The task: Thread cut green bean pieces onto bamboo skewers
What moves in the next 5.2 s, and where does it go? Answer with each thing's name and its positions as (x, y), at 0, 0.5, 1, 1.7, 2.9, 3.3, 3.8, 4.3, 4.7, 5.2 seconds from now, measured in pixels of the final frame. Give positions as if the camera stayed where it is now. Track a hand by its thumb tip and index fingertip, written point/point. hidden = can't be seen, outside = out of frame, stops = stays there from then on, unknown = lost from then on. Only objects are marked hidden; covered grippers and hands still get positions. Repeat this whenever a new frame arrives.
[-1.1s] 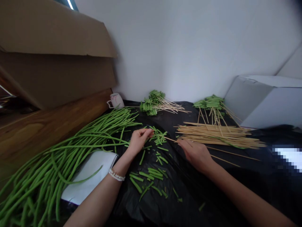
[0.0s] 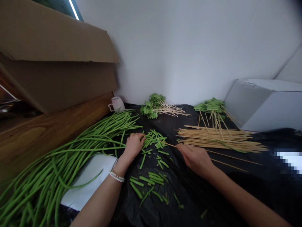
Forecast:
cut green bean piece: (143, 134) (155, 141) (172, 149) (157, 134) (160, 136) (160, 136) (160, 136) (156, 136) (156, 137) (158, 137)
left hand: (145, 138)/(146, 136) (156, 137)/(159, 143) (169, 151)/(174, 156) (158, 137)/(161, 136) (160, 138)/(162, 137) (161, 140)/(163, 139) (159, 138)/(162, 138) (155, 134)/(157, 135) (157, 136)/(158, 138) (158, 138)/(160, 140)

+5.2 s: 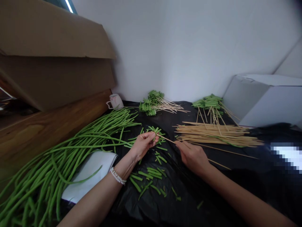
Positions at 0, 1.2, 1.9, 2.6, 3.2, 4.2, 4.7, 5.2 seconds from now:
cut green bean piece: (156, 133) (164, 135) (164, 136) (164, 136) (164, 136) (163, 138) (167, 133) (166, 135)
cut green bean piece: hidden (148, 148) (151, 130) (151, 131) (153, 131) (155, 134) (164, 133) (163, 135)
left hand: (156, 134)/(158, 136) (148, 149)/(147, 149) (151, 132)/(151, 129) (152, 132)/(152, 130) (153, 132)/(152, 131) (156, 137)/(155, 136) (153, 133)/(153, 135) (149, 143)/(149, 141)

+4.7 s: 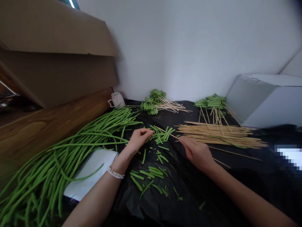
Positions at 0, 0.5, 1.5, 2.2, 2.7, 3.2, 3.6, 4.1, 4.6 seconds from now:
cut green bean piece: (170, 134) (169, 135) (168, 135) (168, 136) (168, 137) (166, 138) (170, 134) (169, 136) (168, 136)
cut green bean piece: hidden (151, 139) (152, 128) (153, 130) (153, 130) (159, 136) (165, 132) hidden hidden
cut green bean piece: hidden hidden hidden hidden hidden hidden hidden (145, 136) (152, 129)
left hand: (155, 132)/(154, 134) (150, 142)/(150, 140) (153, 131)/(153, 129) (154, 132)/(154, 131) (154, 132)/(153, 131) (160, 137)/(159, 137) (144, 126)/(145, 127) (146, 138)/(147, 136) (152, 132)/(153, 129)

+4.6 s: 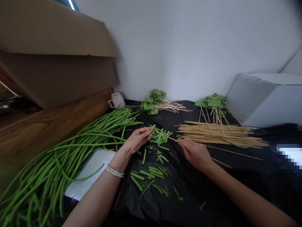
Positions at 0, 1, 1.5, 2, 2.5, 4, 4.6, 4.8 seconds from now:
left hand: (152, 132)/(153, 129) (151, 131)/(152, 128) (154, 133)/(154, 131) (153, 132)/(153, 130) (153, 132)/(153, 131) (138, 134)/(139, 135) (144, 138)/(143, 137) (148, 134)/(147, 133)

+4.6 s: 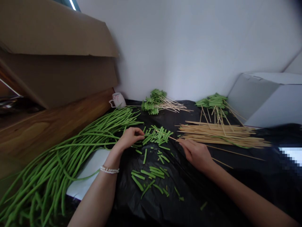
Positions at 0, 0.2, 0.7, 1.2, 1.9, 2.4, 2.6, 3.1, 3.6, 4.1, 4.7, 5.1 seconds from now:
cut green bean piece: hidden hidden hidden hidden (159, 138) (155, 135) (153, 126) (154, 127) (154, 128) (156, 130) (158, 133) (162, 128)
left hand: (145, 138)/(144, 137) (149, 133)/(148, 133) (152, 134)/(153, 133) (154, 141)/(157, 138) (159, 141)/(161, 139) (155, 136)/(157, 134) (154, 130)/(153, 128) (155, 131)/(155, 129) (155, 132)/(155, 130) (156, 133)/(155, 132) (158, 136)/(157, 135) (155, 137)/(156, 136)

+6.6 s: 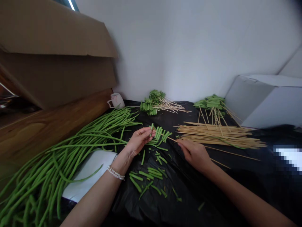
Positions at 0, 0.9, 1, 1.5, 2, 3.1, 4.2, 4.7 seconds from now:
left hand: (153, 132)/(153, 130) (155, 134)/(155, 133) (155, 134)/(155, 133) (153, 133)/(151, 131) (154, 140)/(152, 137) (150, 133)/(149, 132) (151, 130)/(150, 128) (150, 130)/(150, 128)

